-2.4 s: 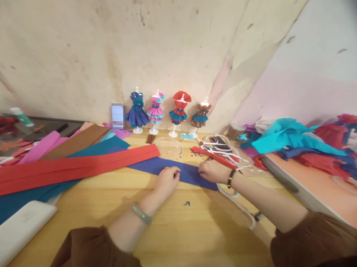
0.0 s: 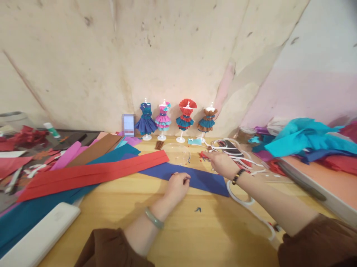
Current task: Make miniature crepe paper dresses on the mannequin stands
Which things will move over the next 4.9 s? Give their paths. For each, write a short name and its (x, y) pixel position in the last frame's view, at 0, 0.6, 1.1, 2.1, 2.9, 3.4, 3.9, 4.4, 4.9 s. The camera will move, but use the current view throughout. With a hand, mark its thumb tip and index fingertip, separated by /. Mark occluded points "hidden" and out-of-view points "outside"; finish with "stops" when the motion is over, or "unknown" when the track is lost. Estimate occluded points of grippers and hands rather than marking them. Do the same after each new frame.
long red crepe paper strip: (96, 174) (96, 174) (96, 174) (96, 174) (104, 172) (117, 171) (138, 175) (158, 178) (159, 179)
left hand: (187, 181)/(191, 180) (187, 181)/(192, 180) (187, 181)/(192, 180) (188, 182)/(193, 182) (158, 166)/(159, 158) (163, 161)/(167, 156) unknown
right hand: (211, 159)/(203, 156) (201, 217)/(201, 223) (211, 168)/(202, 169) (197, 187)/(188, 186) (196, 187)/(188, 186) (196, 186)/(188, 186) (211, 166)/(205, 166) (209, 178)/(204, 174) (206, 178)/(202, 175)

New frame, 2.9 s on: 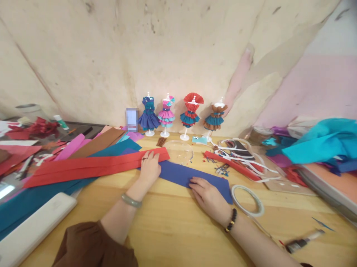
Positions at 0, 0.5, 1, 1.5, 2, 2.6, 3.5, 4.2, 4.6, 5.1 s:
long red crepe paper strip: (102, 166) (112, 167) (133, 172) (153, 178) (154, 178) (152, 177) (153, 179) (153, 180) (153, 182) (172, 182)
left hand: (157, 163)/(159, 155) (162, 159)/(167, 154) unknown
right hand: (195, 189)/(187, 187) (195, 188)/(187, 187) (214, 168)/(208, 168) (210, 181)/(206, 175) (208, 180)/(203, 176) (201, 187)/(198, 188) (204, 183)/(199, 181) (208, 184)/(203, 186) (212, 183)/(209, 180) (215, 175)/(213, 170)

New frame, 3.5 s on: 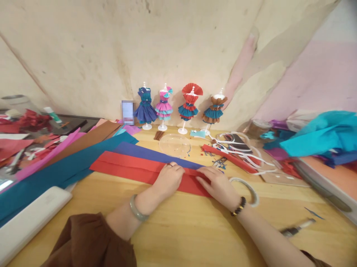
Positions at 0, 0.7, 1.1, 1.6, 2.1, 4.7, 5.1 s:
long red crepe paper strip: (150, 172) (149, 174) (150, 176) (168, 176) (103, 132) (59, 171) (59, 171)
left hand: (183, 175)/(183, 176) (178, 173)/(185, 166) (181, 173)/(180, 172) (165, 171)/(161, 174) (93, 131)/(94, 133) (67, 153)/(57, 152) unknown
right hand: (200, 176)/(196, 174) (204, 177)/(200, 179) (209, 176)/(206, 173) (212, 168)/(210, 163) (205, 172)/(205, 163) (200, 176)/(198, 173) (199, 178)/(194, 175)

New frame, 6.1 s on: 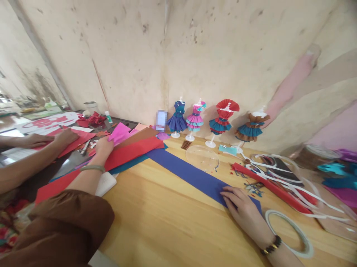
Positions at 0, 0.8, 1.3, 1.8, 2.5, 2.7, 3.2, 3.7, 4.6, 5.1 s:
pink crepe paper sheet: (119, 134) (130, 150) (125, 146) (121, 143) (182, 145) (211, 172) (210, 184) (206, 189) (200, 198) (199, 198)
left hand: (112, 138)/(111, 141) (132, 142)/(129, 144) unknown
right hand: (225, 198)/(220, 195) (225, 198)/(220, 196) (224, 197)/(219, 195) (225, 198)/(219, 195) (222, 200)/(218, 192) (225, 197)/(220, 189) (234, 188)/(231, 185) (240, 187)/(238, 182) (230, 191)/(230, 179) (230, 191)/(232, 182)

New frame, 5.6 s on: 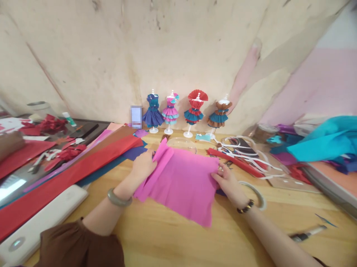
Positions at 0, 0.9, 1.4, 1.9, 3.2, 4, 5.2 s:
pink crepe paper sheet: (180, 182) (182, 184) (187, 188) (191, 196) (186, 175) (130, 153) (130, 153)
brown crepe paper strip: (114, 137) (114, 137) (114, 137) (114, 137) (114, 137) (114, 137) (175, 126)
right hand: (210, 173)/(212, 163) (206, 174)/(209, 162) (207, 174)/(209, 163) (205, 175)/(206, 164) (208, 174)/(214, 162) (205, 176)/(211, 164) (200, 184)/(202, 169)

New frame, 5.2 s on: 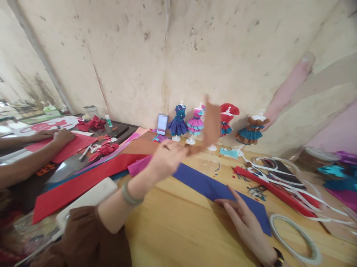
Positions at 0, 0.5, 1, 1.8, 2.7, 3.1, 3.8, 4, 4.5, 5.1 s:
brown crepe paper strip: (204, 137) (189, 185) (192, 193) (192, 191) (192, 192) (191, 190) (187, 182) (187, 182) (187, 182) (190, 183)
left hand: (177, 154)/(181, 151) (195, 194)/(203, 187) (195, 199)/(202, 194) (186, 178)/(188, 179) (182, 176)/(182, 180) (183, 174)/(185, 176) (180, 173)/(182, 170) (181, 175)/(183, 173) (181, 175)/(185, 169) (177, 179)/(179, 181)

